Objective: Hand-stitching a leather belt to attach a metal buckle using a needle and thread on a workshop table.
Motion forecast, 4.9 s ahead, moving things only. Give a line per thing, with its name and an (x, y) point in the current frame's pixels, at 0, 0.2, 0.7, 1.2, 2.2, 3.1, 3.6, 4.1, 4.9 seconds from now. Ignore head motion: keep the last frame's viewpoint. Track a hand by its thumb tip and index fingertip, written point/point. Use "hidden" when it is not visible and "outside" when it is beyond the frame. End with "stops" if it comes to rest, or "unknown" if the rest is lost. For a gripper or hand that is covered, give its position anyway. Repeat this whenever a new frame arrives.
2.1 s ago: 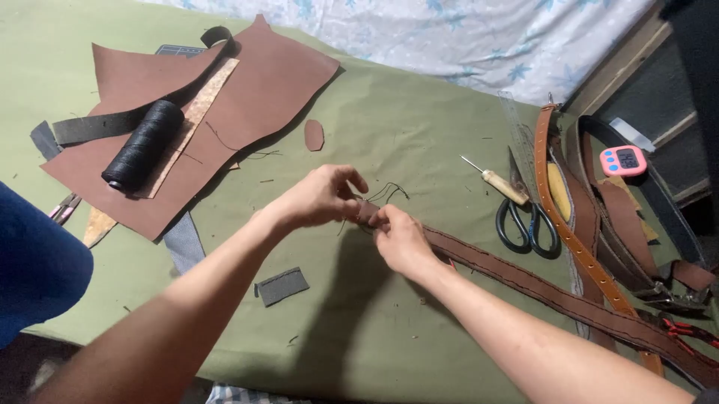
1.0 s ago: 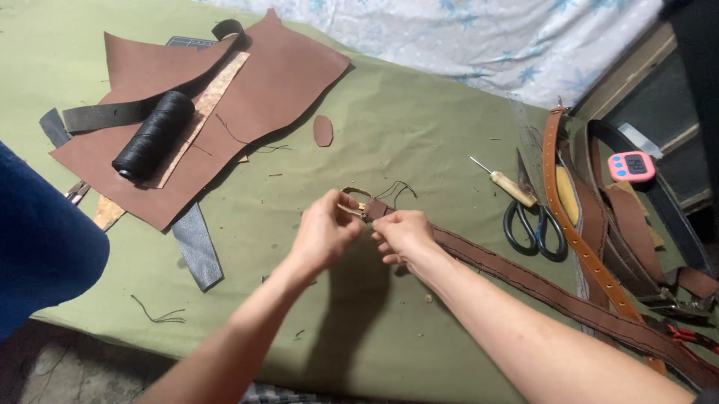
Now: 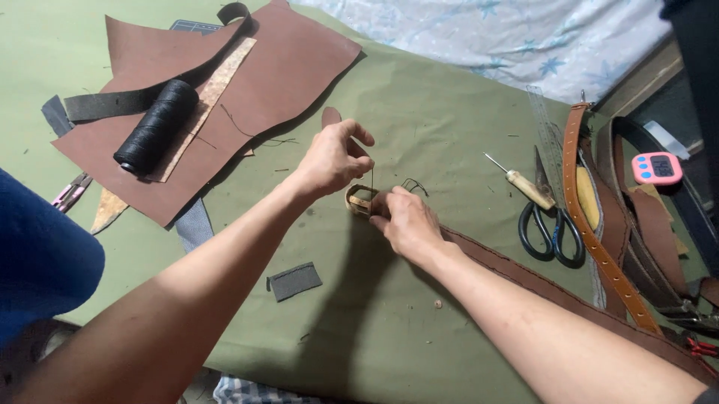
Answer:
needle with dark thread: (372, 177) (371, 176) (356, 173) (354, 179) (355, 178) (352, 178) (351, 179) (357, 211) (365, 217)
left hand: (364, 166)/(372, 146) (362, 163)/(370, 146) (344, 150)/(351, 132) (356, 212)/(361, 212) (355, 219)/(365, 210) (355, 216)/(359, 216) (359, 213)/(361, 207) (346, 213)/(344, 203) (366, 223)/(366, 220)

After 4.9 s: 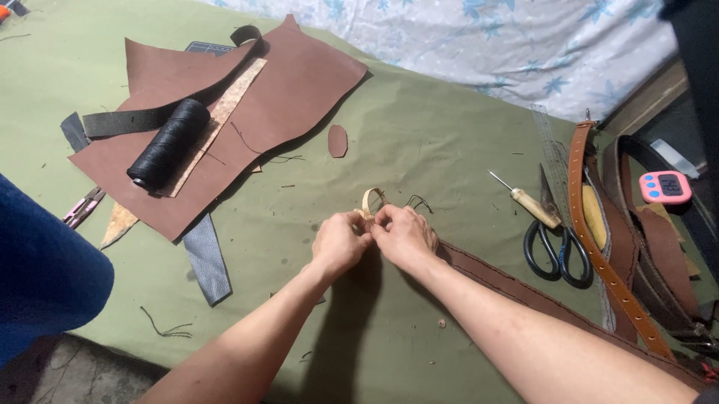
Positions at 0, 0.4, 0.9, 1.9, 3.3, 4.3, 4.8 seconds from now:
brown leather belt with metal buckle: (517, 288) (517, 288) (521, 288) (524, 298) (526, 290) (488, 279) (520, 289)
needle with dark thread: (368, 233) (375, 246) (380, 252) (390, 269) (378, 236) (398, 241) (366, 192)
left hand: (370, 239)/(370, 236) (371, 257)/(371, 258) (381, 267)/(381, 272) (372, 237)/(377, 231) (371, 241)/(372, 222) (368, 210)/(368, 209) (360, 204)/(361, 205)
right hand: (376, 227)/(374, 229) (377, 230)/(376, 230) (391, 233)/(383, 225) (400, 248)/(396, 254) (390, 235)/(382, 243) (406, 162)/(400, 152) (379, 234)/(379, 224)

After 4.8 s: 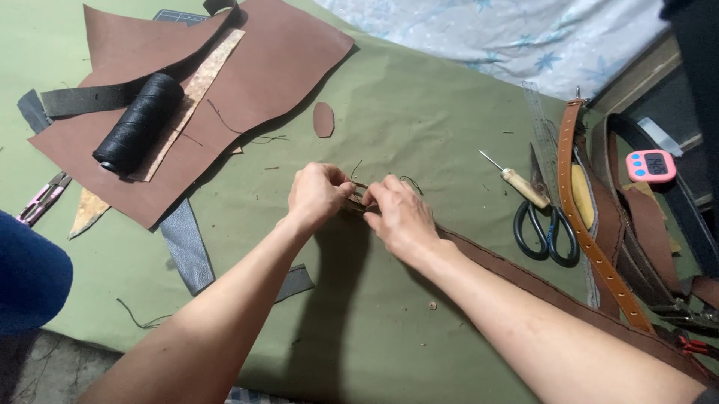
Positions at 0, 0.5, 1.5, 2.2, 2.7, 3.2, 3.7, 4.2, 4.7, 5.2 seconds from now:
brown leather belt with metal buckle: (511, 272) (508, 267) (508, 270) (509, 270) (505, 262) (504, 260) (504, 261) (497, 255) (509, 270) (510, 274)
needle with dark thread: (355, 175) (355, 177) (356, 172) (352, 170) (354, 218) (361, 218) (368, 218) (378, 227) (378, 235) (376, 243)
left hand: (349, 188)/(350, 188) (344, 189)/(343, 191) (345, 182)/(344, 184) (348, 179)/(345, 181) (348, 213)/(350, 215) (358, 211)/(363, 205) (368, 225)/(372, 228) (375, 236)/(379, 239) (378, 242)/(382, 244) (361, 214)/(365, 208)
right hand: (369, 218)/(368, 208) (365, 218)/(367, 214) (367, 215)/(362, 202) (368, 220)/(371, 214) (365, 212)/(373, 212) (365, 209)/(372, 210) (366, 206)/(369, 205) (382, 195)/(372, 192) (383, 230)/(378, 234) (388, 226)/(387, 224)

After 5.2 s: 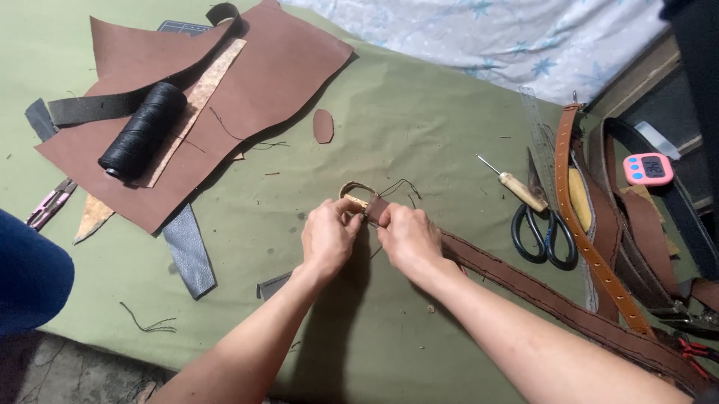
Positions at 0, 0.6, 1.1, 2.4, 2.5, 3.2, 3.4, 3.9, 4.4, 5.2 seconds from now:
needle with dark thread: (374, 247) (367, 226) (368, 226) (362, 225) (363, 226) (371, 227) stops
left hand: (358, 218)/(363, 212) (361, 219)/(365, 215) (361, 220)/(366, 215) (355, 224)/(356, 217) (353, 222)/(354, 217) (356, 225)/(357, 223) (353, 222)/(357, 227) (355, 224)/(359, 227) (356, 226)/(357, 223) (350, 225)/(351, 224)
right hand: (386, 230)/(384, 228) (386, 227)/(382, 236) (378, 243)/(373, 260) (370, 216)/(368, 229) (376, 215)/(373, 226) (530, 205)/(525, 205) (625, 219)/(628, 215) (549, 237)/(563, 245) (542, 224)/(564, 224) (397, 186)/(398, 186)

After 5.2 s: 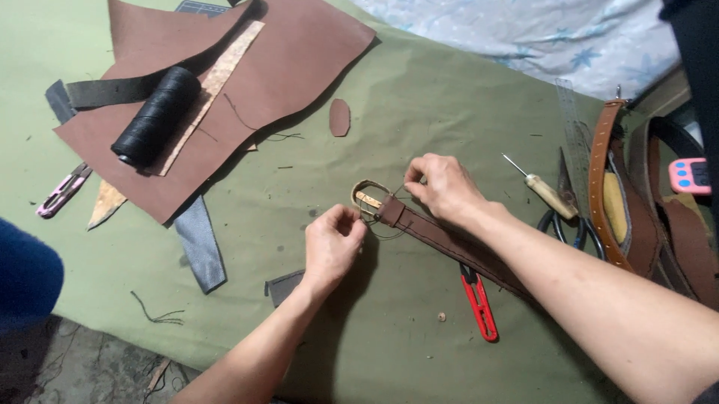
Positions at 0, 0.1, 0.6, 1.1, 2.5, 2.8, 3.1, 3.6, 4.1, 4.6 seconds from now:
brown leather belt with metal buckle: (494, 269) (494, 269) (494, 269) (494, 269) (534, 292) (534, 294) (535, 296) (538, 297) (538, 300) (543, 305)
left hand: (359, 224)/(361, 223) (360, 224)/(361, 223) (362, 227)/(364, 225) (366, 231)/(367, 226) (372, 222)/(378, 216) (370, 221)/(376, 216) (369, 221)/(375, 215) (372, 220)/(377, 213) stops
right hand: (411, 186)/(413, 185) (410, 180)/(410, 181) (425, 180)/(422, 177) (376, 221)/(377, 227) (381, 240)/(380, 246) (387, 242)/(380, 250) (393, 249)/(385, 256) (396, 247)/(386, 252) (391, 245)/(381, 257) (395, 244)/(387, 253)

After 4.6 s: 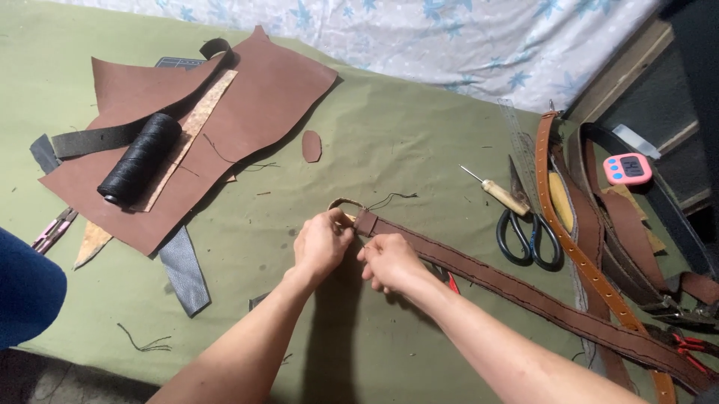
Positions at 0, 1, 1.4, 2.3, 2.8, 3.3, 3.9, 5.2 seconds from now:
brown leather belt with metal buckle: (499, 283) (469, 274) (469, 274) (469, 274) (485, 288) (485, 287) (488, 283) (472, 276)
needle with dark thread: (359, 242) (370, 256) (363, 259) (350, 250) (361, 250) (366, 249) (361, 248) (369, 235)
left hand: (351, 233)/(354, 228) (351, 243)/(348, 244) (347, 250)/(342, 244) (316, 282)/(317, 276) (343, 240)/(350, 227) (349, 236)/(352, 226) (349, 232)/(352, 227) (335, 231)/(337, 234)
right hand: (370, 251)/(364, 260) (518, 242)/(510, 239) (468, 267)/(457, 261) (343, 268)/(355, 266) (369, 259)/(367, 257) (382, 262)/(374, 267) (368, 257)/(366, 263) (388, 218)/(384, 219)

